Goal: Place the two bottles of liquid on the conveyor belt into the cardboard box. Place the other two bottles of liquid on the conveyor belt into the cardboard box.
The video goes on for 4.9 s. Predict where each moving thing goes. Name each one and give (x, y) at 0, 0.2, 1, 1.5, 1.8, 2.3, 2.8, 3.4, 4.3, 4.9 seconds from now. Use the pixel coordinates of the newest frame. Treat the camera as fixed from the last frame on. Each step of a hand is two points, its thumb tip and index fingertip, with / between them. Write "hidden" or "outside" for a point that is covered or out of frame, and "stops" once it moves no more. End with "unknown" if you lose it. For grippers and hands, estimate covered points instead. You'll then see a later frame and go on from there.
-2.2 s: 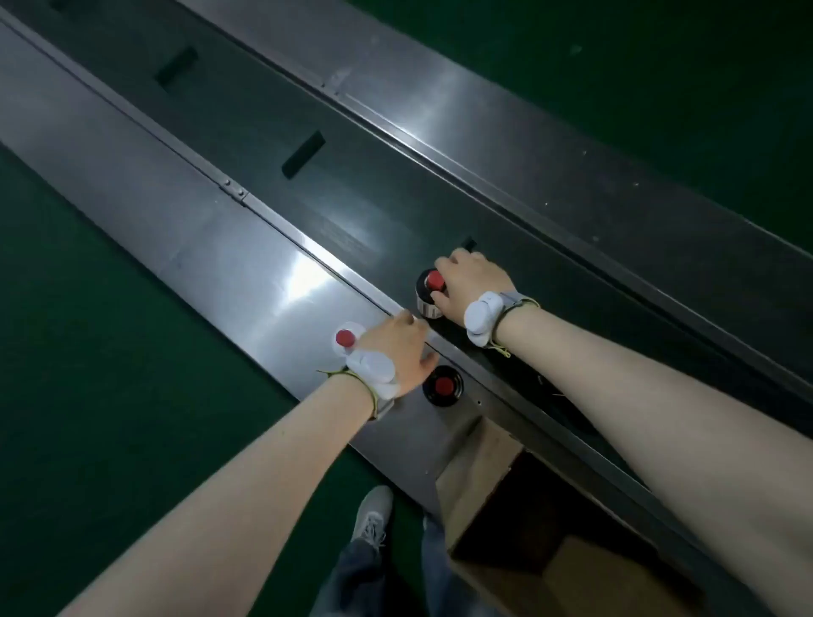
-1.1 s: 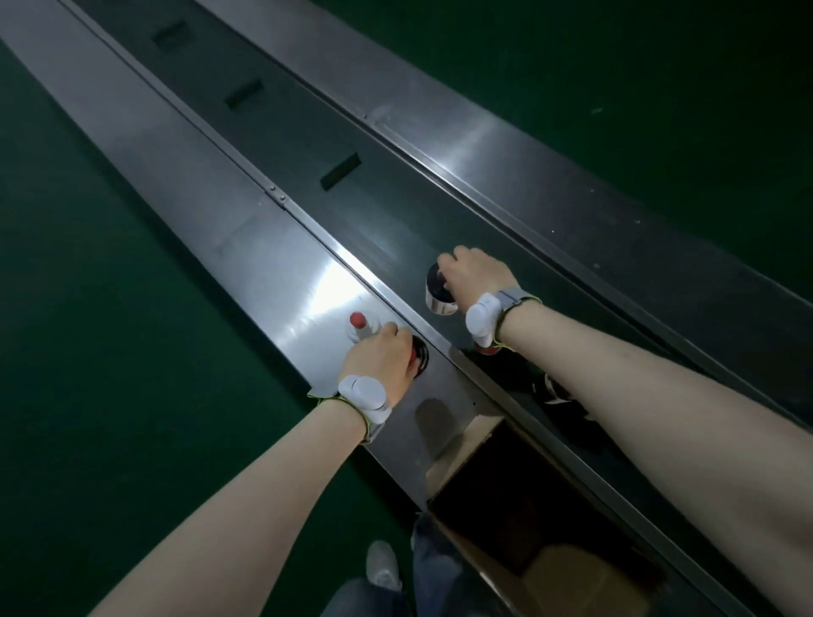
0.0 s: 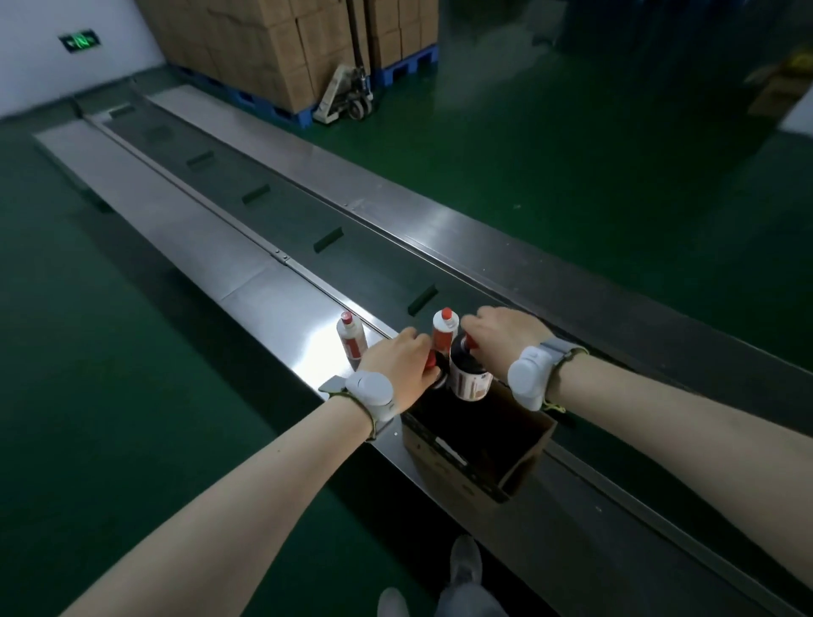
black bottle with red cap and white label: (469, 370) (480, 401) hidden hidden hidden (455, 443) stops
black bottle with red cap: (434, 371) (447, 387) hidden hidden hidden (428, 422) stops
left hand: (439, 359)/(422, 356) (451, 379)/(440, 368) (431, 415)/(435, 406) (430, 419)/(430, 419) (424, 408)/(426, 410) (453, 326)/(447, 331) (486, 297)/(482, 293) (444, 310)/(449, 300) (439, 324)/(447, 311) (446, 307)/(450, 302)
right hand: (481, 339)/(479, 336) (482, 373)/(484, 371) (471, 437)/(462, 434) (455, 441)/(454, 439) (458, 428)/(451, 423) (478, 332)/(479, 332) (515, 312)/(520, 314) (512, 336)/(517, 333) (499, 349)/(504, 341) (510, 336)/(514, 331)

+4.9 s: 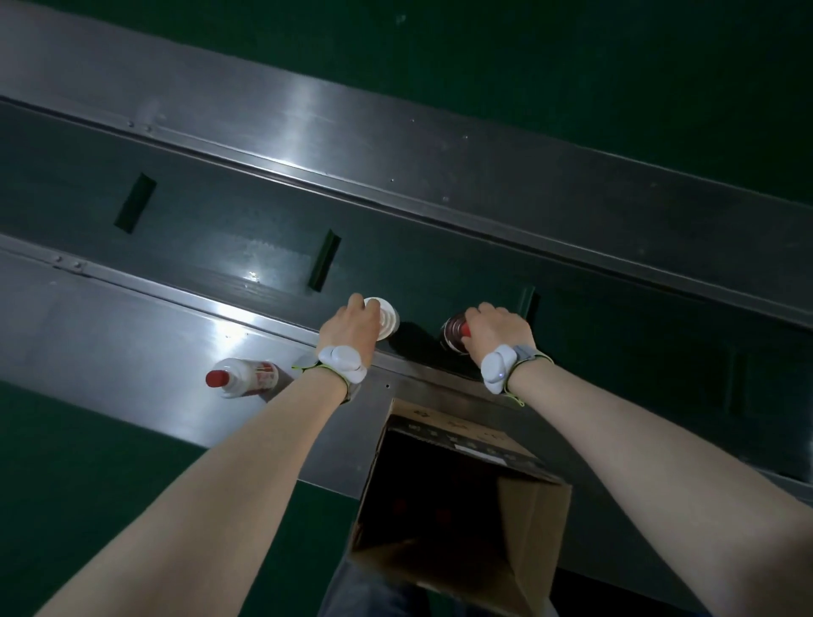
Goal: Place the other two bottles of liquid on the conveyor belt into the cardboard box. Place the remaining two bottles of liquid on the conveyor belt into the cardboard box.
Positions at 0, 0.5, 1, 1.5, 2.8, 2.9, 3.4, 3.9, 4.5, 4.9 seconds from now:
round white bottle with orange-red label: (382, 319) (409, 361) (435, 470) (488, 601) (509, 476) (510, 472) (501, 470) (495, 474) stops
brown bottle with red cap: (457, 335) (482, 354) (528, 494) outside hidden hidden hidden hidden (484, 522) (484, 522)
left hand: (364, 323)/(367, 312) (392, 359)/(389, 339) (424, 449)/(428, 433) (525, 599)/(517, 561) (490, 486)/(502, 477) (493, 482)/(501, 479) (491, 482)/(509, 472) (462, 479)/(466, 472) (420, 442)/(406, 432) (369, 359)/(356, 342)
right hand: (470, 335)/(472, 322) (501, 354)/(507, 343) (557, 496)/(588, 509) outside (500, 551)/(500, 548) (501, 547)/(502, 547) (485, 527)/(483, 520) (505, 553)/(499, 533) (492, 465)/(509, 470) (535, 387)/(543, 398)

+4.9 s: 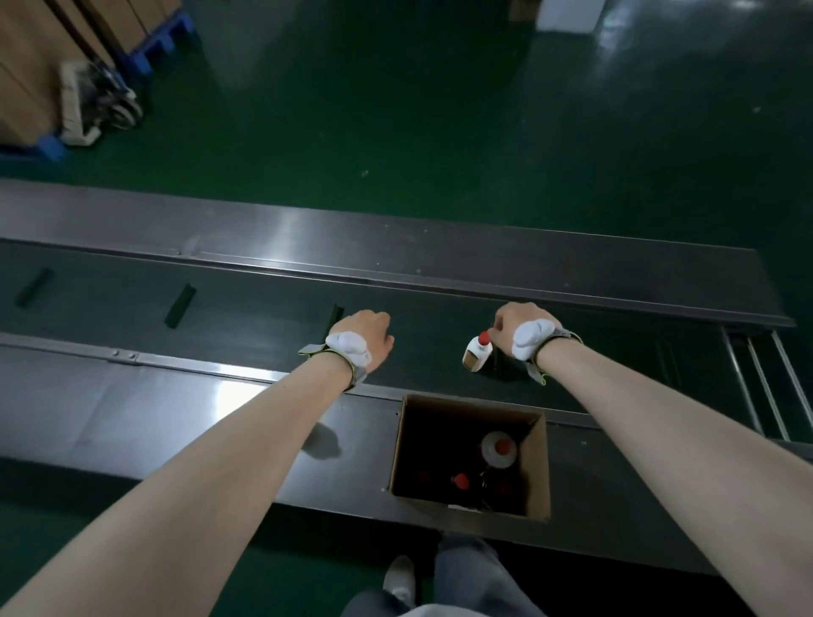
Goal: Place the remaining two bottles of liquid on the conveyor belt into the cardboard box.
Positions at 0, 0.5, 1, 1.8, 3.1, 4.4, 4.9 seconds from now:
small flat white bottle with red cap: (478, 352) (478, 352) (472, 351) (368, 368) (415, 355) (463, 438) hidden
tall white bottle with red-and-white label: (278, 412) (278, 412) (278, 412) (281, 414) (351, 363) (444, 435) hidden
left hand: (390, 331)/(379, 328) (394, 324)/(382, 323) (378, 352)/(367, 356) (257, 427)/(257, 402) (355, 346)/(338, 344) (444, 425)/(443, 425) (424, 428)/(426, 436)
right hand: (496, 329)/(504, 340) (498, 328)/(499, 329) (484, 342)/(484, 338) (375, 355)/(377, 355) (417, 333)/(432, 339) (487, 450)/(479, 444) (481, 449)/(470, 438)

